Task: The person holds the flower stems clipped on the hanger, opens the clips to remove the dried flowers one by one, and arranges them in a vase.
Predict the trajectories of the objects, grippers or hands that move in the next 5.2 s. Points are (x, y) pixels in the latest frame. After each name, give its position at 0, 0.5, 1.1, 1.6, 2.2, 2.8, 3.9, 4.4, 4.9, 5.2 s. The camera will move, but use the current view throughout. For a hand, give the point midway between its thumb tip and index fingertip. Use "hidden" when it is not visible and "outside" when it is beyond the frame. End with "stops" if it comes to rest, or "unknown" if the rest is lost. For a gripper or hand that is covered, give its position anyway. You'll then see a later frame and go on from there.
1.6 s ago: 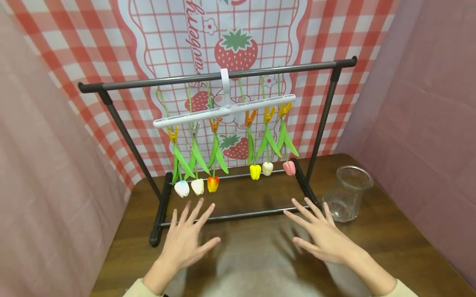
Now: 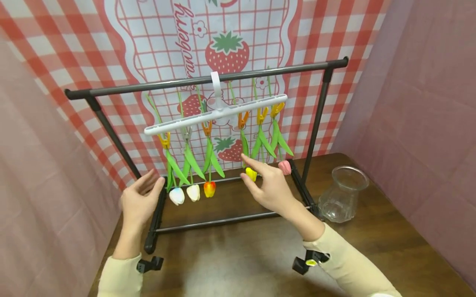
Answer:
white tulip with blue tint: (170, 163) (170, 163) (169, 162) (169, 167) (172, 172) (166, 181) (166, 217) (180, 216) (207, 212) (221, 207)
left hand: (164, 173) (170, 163) (173, 164) (174, 167) (177, 170) (171, 184) (167, 221) (179, 219) (201, 213) (215, 207)
right hand: (245, 166) (192, 149) (177, 137) (171, 141) (168, 148) (167, 146) (172, 139) (213, 132) (258, 177) (253, 202)

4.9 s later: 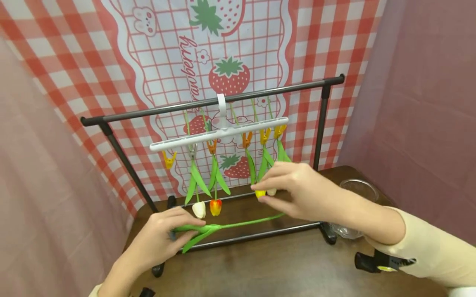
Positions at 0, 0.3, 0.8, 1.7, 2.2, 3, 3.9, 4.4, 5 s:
white tulip with blue tint: (211, 229) (226, 225) (229, 220) (251, 185) (313, 122) (359, 121) (344, 157) (337, 166) (333, 173)
left hand: (206, 230) (220, 224) (222, 220) (187, 179) (189, 179) (192, 179) (197, 181) stops
right hand: (260, 193) (257, 218) (258, 217) (284, 184) (340, 135) (366, 146) (355, 175) (354, 174) (345, 152)

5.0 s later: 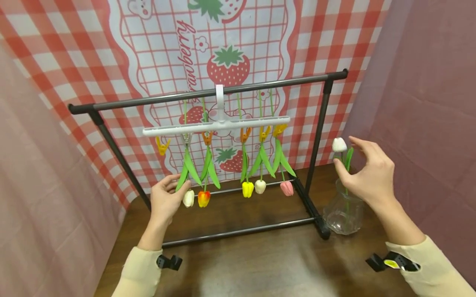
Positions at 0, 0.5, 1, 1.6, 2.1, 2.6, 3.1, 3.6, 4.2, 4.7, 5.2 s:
cream tulip: (188, 161) (188, 161) (188, 161) (188, 161) (188, 161) (187, 161) (187, 164) (188, 164) (188, 165) (185, 177) (161, 206)
left hand: (194, 178) (194, 179) (195, 179) (193, 179) (193, 179) (195, 180) (195, 180) (195, 181) (196, 183) (186, 197) (155, 226)
right hand: (346, 150) (314, 144) (269, 158) (213, 167) (202, 159) (195, 153) (191, 144) (189, 140) (187, 141) (186, 144) (187, 146)

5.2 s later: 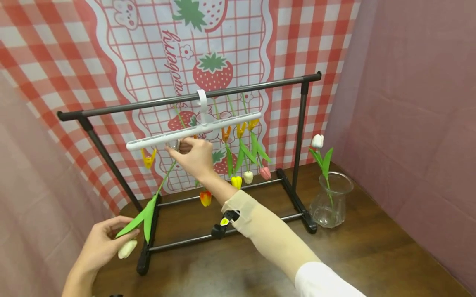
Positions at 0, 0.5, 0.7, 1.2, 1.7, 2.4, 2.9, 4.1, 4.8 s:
cream tulip: (151, 206) (156, 221) (161, 220) (192, 211) (209, 205) (223, 184) (241, 162) (295, 94) (320, 85)
red-orange tulip: (205, 194) (205, 194) (205, 194) (205, 194) (205, 194) (205, 194) (205, 194) (205, 194) (191, 151)
left hand: (145, 227) (145, 240) (150, 236) (174, 221) (187, 213) (197, 193) (182, 171) (191, 171) (192, 175)
right hand: (175, 148) (190, 155) (201, 161) (229, 187) (239, 194) (258, 174) (276, 158) (313, 119) (328, 118)

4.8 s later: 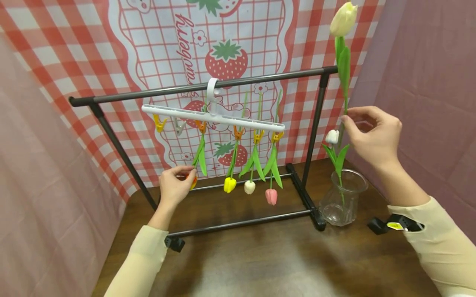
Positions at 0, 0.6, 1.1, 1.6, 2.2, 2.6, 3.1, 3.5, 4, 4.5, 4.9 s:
cream tulip: (344, 78) (361, 101) (357, 122) (351, 137) (344, 147) (342, 153) (334, 175) stops
left hand: (201, 168) (200, 170) (201, 171) (202, 171) (202, 172) (203, 172) (204, 173) (206, 173) stops
right hand: (349, 116) (359, 131) (358, 145) (354, 158) (349, 167) (348, 171) (360, 156) (349, 140) (305, 137) (261, 144) (235, 146)

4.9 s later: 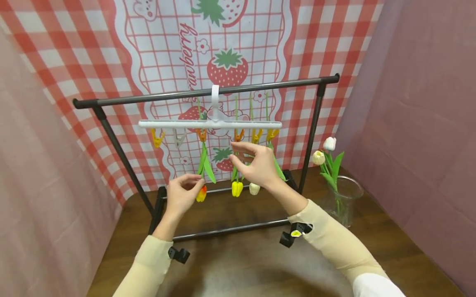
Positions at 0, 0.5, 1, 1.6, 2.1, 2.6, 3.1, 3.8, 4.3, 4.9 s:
red-orange tulip: (205, 157) (205, 156) (205, 158) (205, 160) (203, 163) (205, 173) (205, 209) (197, 220) (219, 207) (234, 198)
left hand: (208, 179) (210, 178) (210, 179) (210, 180) (210, 182) (211, 197) (204, 234) (188, 244) (197, 225) (208, 209)
right hand: (235, 150) (219, 145) (208, 139) (206, 134) (206, 136) (206, 138) (207, 138) (213, 179) (233, 202) (249, 189)

